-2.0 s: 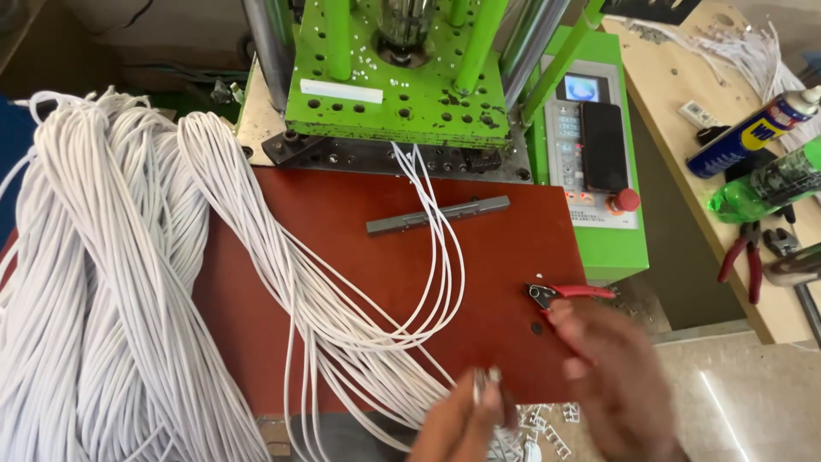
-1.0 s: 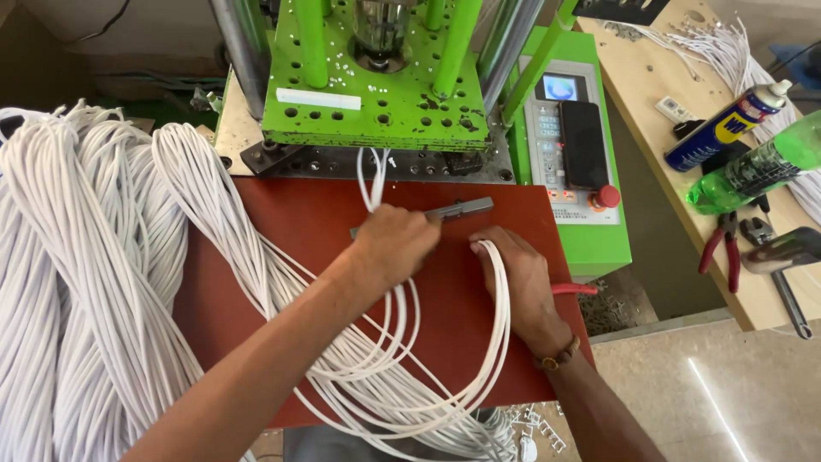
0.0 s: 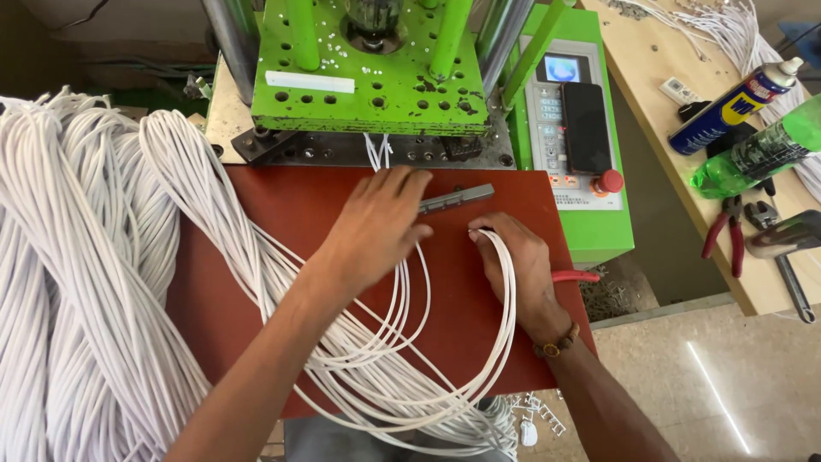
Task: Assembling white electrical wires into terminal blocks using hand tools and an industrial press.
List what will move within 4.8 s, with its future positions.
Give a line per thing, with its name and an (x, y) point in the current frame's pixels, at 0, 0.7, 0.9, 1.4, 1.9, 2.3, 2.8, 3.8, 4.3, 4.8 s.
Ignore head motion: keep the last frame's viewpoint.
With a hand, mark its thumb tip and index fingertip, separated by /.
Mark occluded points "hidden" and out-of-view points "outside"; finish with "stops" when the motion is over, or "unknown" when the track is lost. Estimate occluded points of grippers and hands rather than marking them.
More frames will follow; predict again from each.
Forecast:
gray slotted metal bar: (427, 205) (450, 220) (451, 221) (433, 231) (438, 230) (440, 228) (449, 224) stops
bunch of four white wires: (508, 327) (510, 317) (512, 315) (490, 319) stops
left hand: (433, 236)/(423, 175) (444, 214)/(447, 210) (435, 256)/(408, 229) (409, 260)/(412, 234) (410, 254)/(412, 230) (408, 255)/(410, 233) (408, 258)/(409, 235) stops
right hand: (475, 234)/(476, 224) (472, 225)/(476, 213) (473, 223)/(475, 212) (442, 233)/(439, 222) (448, 228)/(445, 216) (451, 224)/(454, 215) (484, 223)/(485, 213) (470, 223)/(469, 214) (472, 228)/(468, 217) (476, 227)/(468, 223)

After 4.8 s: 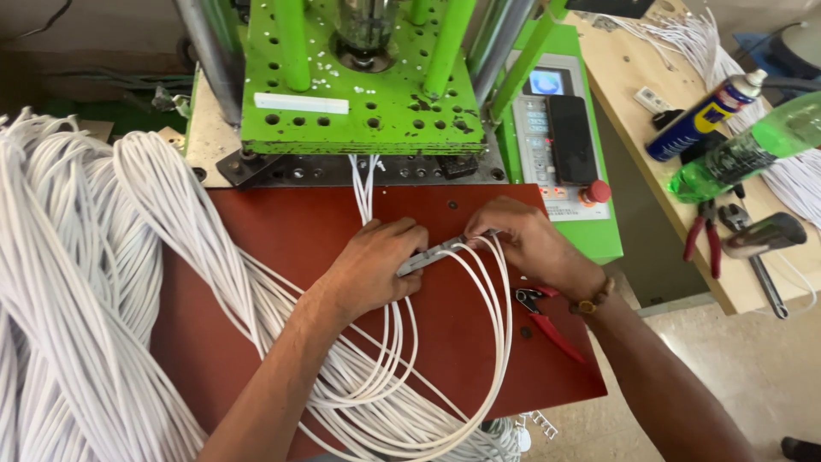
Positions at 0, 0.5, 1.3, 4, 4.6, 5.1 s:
gray slotted metal bar: (453, 245) (458, 240) (457, 240) (474, 243) stops
bunch of four white wires: (503, 336) (506, 332) (500, 329) (520, 330) stops
right hand: (480, 246)/(472, 242) (503, 234)/(492, 221) (498, 231)/(485, 224) unknown

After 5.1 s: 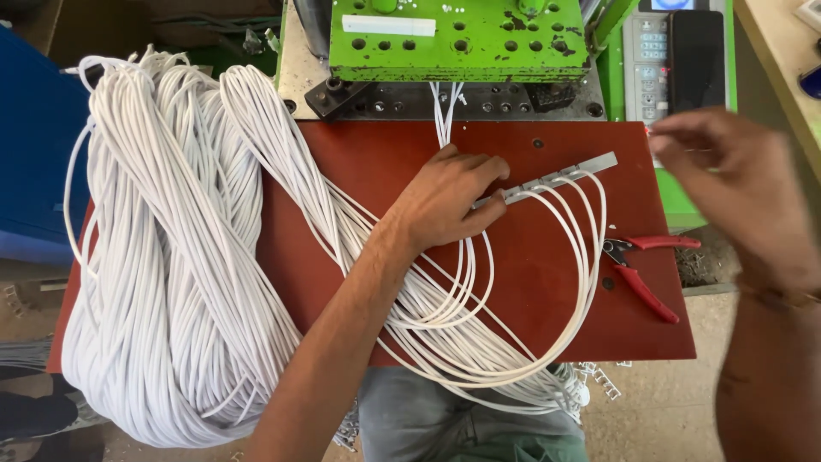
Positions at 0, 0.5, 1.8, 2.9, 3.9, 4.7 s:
gray slotted metal bar: (544, 182) (535, 188) (531, 214) stops
bunch of four white wires: (588, 278) (581, 281) (576, 296) stops
bunch of four white wires: (468, 261) (468, 261) (468, 261) (460, 215) (472, 324) hidden
left hand: (497, 204)/(495, 185) (496, 177)/(488, 175) (458, 165)/(440, 113) (446, 153)/(427, 119) (467, 336)/(472, 329) unknown
right hand: (664, 142)/(663, 126) (566, 137)/(576, 121) (450, 39)/(459, 42) (503, 34)/(507, 11) (521, 99)/(535, 91) (606, 205)/(587, 190)

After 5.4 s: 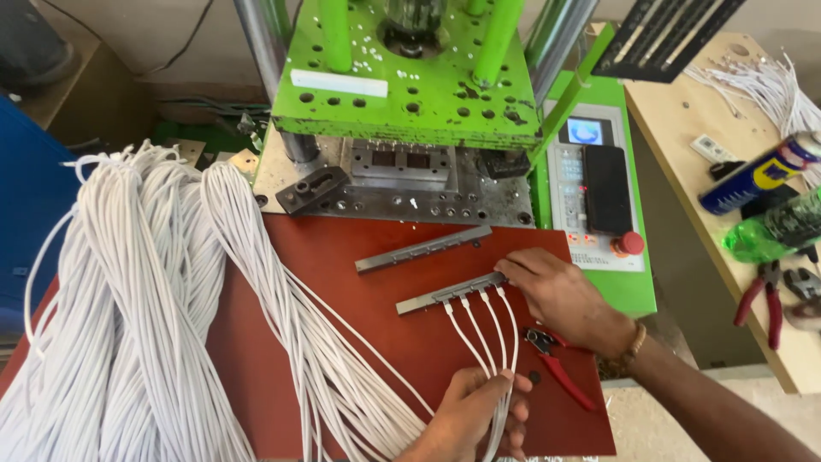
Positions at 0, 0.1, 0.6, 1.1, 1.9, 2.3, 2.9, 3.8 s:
gray slotted metal bar: (452, 291) (448, 275) (421, 179) hidden hidden hidden hidden hidden
bunch of four white wires: (500, 381) (493, 370) (415, 268) (420, 260) (420, 270) (416, 267) stops
left hand: (508, 368)/(521, 390) (498, 358)/(513, 378) (396, 176)/(416, 188) (397, 162)/(414, 174) (399, 179)/(409, 187) (392, 173)/(403, 185) (386, 172)/(397, 186) (371, 163)/(367, 152)
right hand: (531, 290)/(501, 262) (528, 278)/(501, 251) (462, 155)/(462, 143) (442, 136)/(441, 124) (447, 174)/(450, 174) (430, 162)/(434, 163) (405, 171)/(394, 158) (432, 178)/(413, 159)

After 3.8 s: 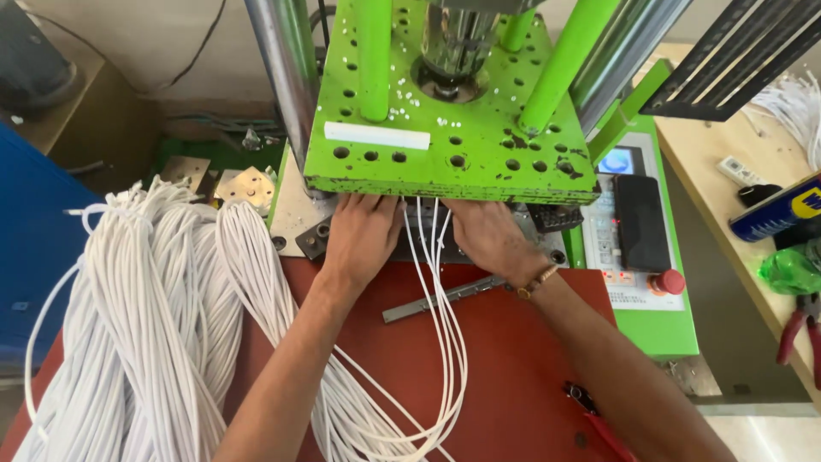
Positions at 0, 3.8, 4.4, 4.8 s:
bunch of four white wires: (443, 308) (457, 339) stops

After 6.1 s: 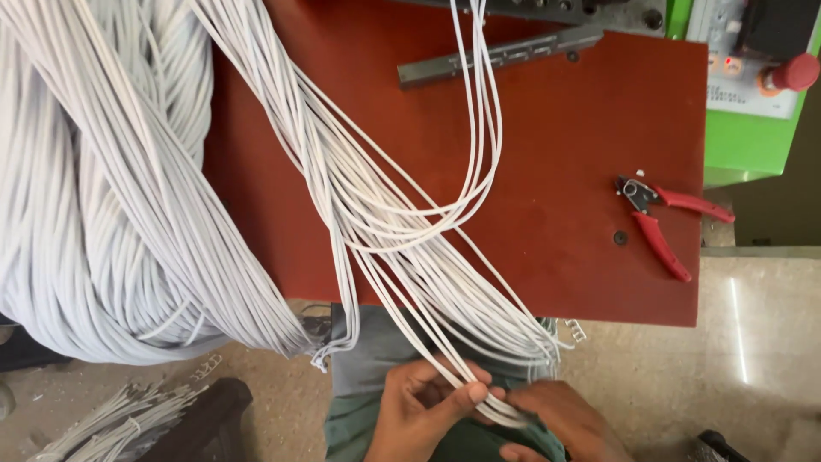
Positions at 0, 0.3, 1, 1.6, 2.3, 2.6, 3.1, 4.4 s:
gray slotted metal bar: (500, 55) (500, 55) (500, 55) (500, 55) (500, 55) (500, 55) (519, 73) (508, 109)
bunch of four white wires: (459, 375) (491, 400) (446, 406) (557, 323) (692, 252) (647, 217) (620, 230) (594, 234)
left hand: (477, 389)/(481, 380) (476, 394)/(470, 388) (586, 384)/(581, 392) (577, 333)/(572, 356) (575, 45)/(587, 127) (569, 147)/(554, 116) (464, 101)/(469, 68) (484, 138)/(498, 104)
right hand: (521, 433)/(527, 394) (619, 451)/(609, 434) (636, 370)/(604, 324) (627, 310)/(533, 271) (612, 162)/(646, 93) (614, 89)/(607, 81) (574, 117)/(579, 101) (525, 104)/(529, 97)

